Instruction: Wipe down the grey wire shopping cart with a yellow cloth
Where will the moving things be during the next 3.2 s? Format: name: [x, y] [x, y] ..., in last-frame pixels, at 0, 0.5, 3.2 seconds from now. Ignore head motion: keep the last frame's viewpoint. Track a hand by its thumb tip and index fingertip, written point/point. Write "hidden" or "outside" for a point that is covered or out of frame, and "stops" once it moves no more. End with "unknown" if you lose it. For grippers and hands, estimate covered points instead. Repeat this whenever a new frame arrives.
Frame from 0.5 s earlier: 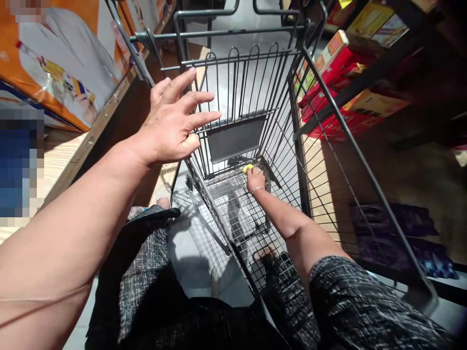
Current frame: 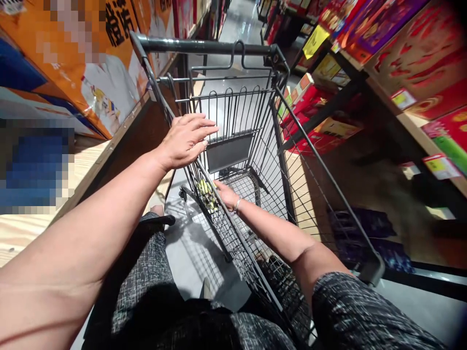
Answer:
yellow cloth: [207, 193] [213, 209] hidden
left hand: [208, 143]/[221, 131] [204, 135]/[211, 128] [221, 156]/[229, 141]
right hand: [208, 189]/[205, 179] [223, 215]/[213, 203] unknown

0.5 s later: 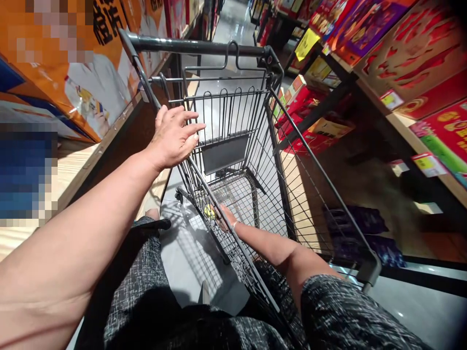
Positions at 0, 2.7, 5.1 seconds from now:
grey wire shopping cart: [244, 170] [245, 172] [234, 187]
left hand: [199, 136]/[206, 128] [217, 157]/[225, 142] [239, 207]/[246, 202]

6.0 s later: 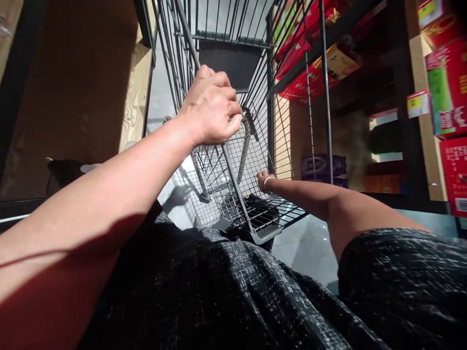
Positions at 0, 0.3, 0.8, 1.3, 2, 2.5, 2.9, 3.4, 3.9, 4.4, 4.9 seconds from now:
grey wire shopping cart: [244, 112] [245, 114] [241, 117] [241, 114] [247, 111] [252, 127] [259, 127] [266, 124] [287, 129] [301, 166] [335, 226]
yellow cloth: hidden hidden [240, 207] [287, 188] [253, 219] [314, 176] [266, 187] [281, 179] [312, 166] [351, 130] [203, 223]
left hand: [243, 115]/[240, 119] [243, 113]/[243, 119] [239, 119]/[241, 121] [242, 124]/[233, 127] [238, 129]/[222, 137] [240, 137]/[227, 145] [256, 135]/[238, 142] [260, 115]/[239, 109] [287, 154]/[269, 134] unknown

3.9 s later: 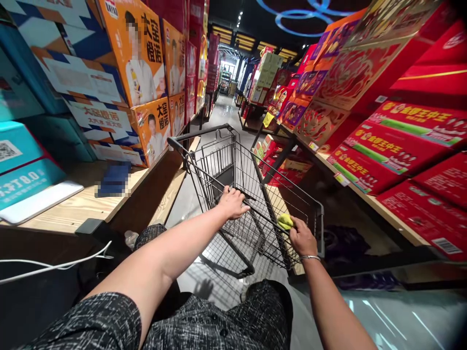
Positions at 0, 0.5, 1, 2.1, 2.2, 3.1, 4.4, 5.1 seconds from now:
grey wire shopping cart: [248, 194] [240, 201] [229, 201] [244, 199] [246, 198] [250, 200] [249, 197] [246, 191]
yellow cloth: [285, 222] [274, 191] [197, 203] [216, 219] [204, 212] [190, 199] [240, 195] [215, 219]
left hand: [251, 207]/[242, 199] [191, 175]/[191, 162] [177, 188]/[193, 192] [180, 214]/[186, 184] [176, 212]/[185, 185] [171, 199]/[183, 180] [200, 198]/[203, 194] [199, 199]/[202, 196]
right hand: [293, 227]/[289, 217] [281, 201]/[281, 187] [201, 216]/[201, 197] [221, 224]/[211, 219] [210, 220]/[200, 215] [197, 210]/[186, 203] [244, 203]/[240, 191] [218, 228]/[210, 227]

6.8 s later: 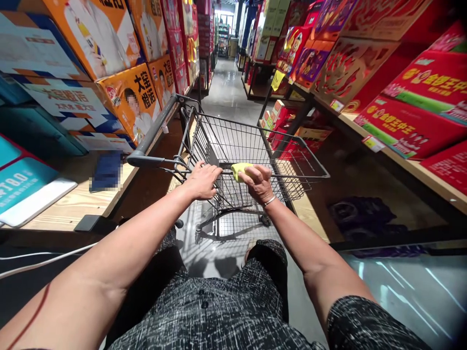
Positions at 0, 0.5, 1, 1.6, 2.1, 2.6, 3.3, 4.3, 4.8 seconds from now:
grey wire shopping cart: [241, 163] [239, 165] [235, 162] [236, 158] [241, 156] [244, 155] [245, 154] [246, 160] [243, 163]
yellow cloth: [242, 171] [240, 207] [243, 168] [262, 168] [246, 184] [251, 187] [260, 198] [256, 202] [282, 205]
left hand: [215, 188]/[222, 173] [210, 187]/[217, 174] [210, 180]/[214, 173] [209, 174]/[214, 168] [208, 161]/[213, 158] [207, 156]/[209, 154] [241, 170]/[248, 163] [234, 174]/[242, 172] [235, 170]/[232, 171]
right hand: [247, 178]/[237, 175] [246, 211]/[238, 211] [249, 177]/[244, 162] [265, 177]/[263, 162] [250, 191]/[241, 186] [257, 194]/[248, 191] [260, 204]/[256, 202] [263, 211]/[253, 203] [289, 223]/[283, 204]

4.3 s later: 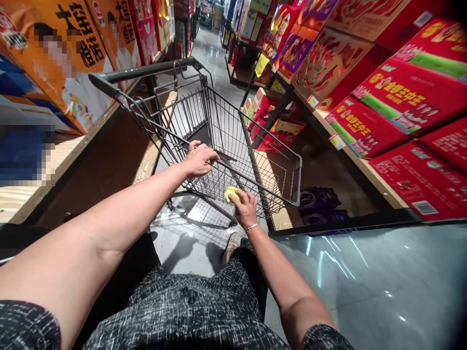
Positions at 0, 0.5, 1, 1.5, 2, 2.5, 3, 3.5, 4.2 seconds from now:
grey wire shopping cart: [223, 151] [218, 153] [214, 154] [217, 152] [211, 149] [208, 154] [207, 154] [199, 157] [202, 160]
yellow cloth: [231, 194] [256, 199] [236, 184] [224, 215] [223, 203] [221, 241] [213, 237] [201, 218] [218, 210]
left hand: [208, 166]/[218, 163] [210, 161]/[207, 162] [223, 188]/[235, 178] [215, 176]/[220, 172] [215, 175]/[208, 170] [211, 174]/[205, 167] [195, 167]/[195, 161] [196, 197]/[193, 199] [187, 191]/[189, 190]
right hand: [237, 203]/[228, 196] [261, 217]/[257, 198] [241, 199]/[235, 181] [221, 225]/[217, 221] [223, 218]/[215, 204] [213, 242]/[210, 245] [218, 251]/[206, 239] [207, 232]/[192, 222] [224, 223]/[219, 206]

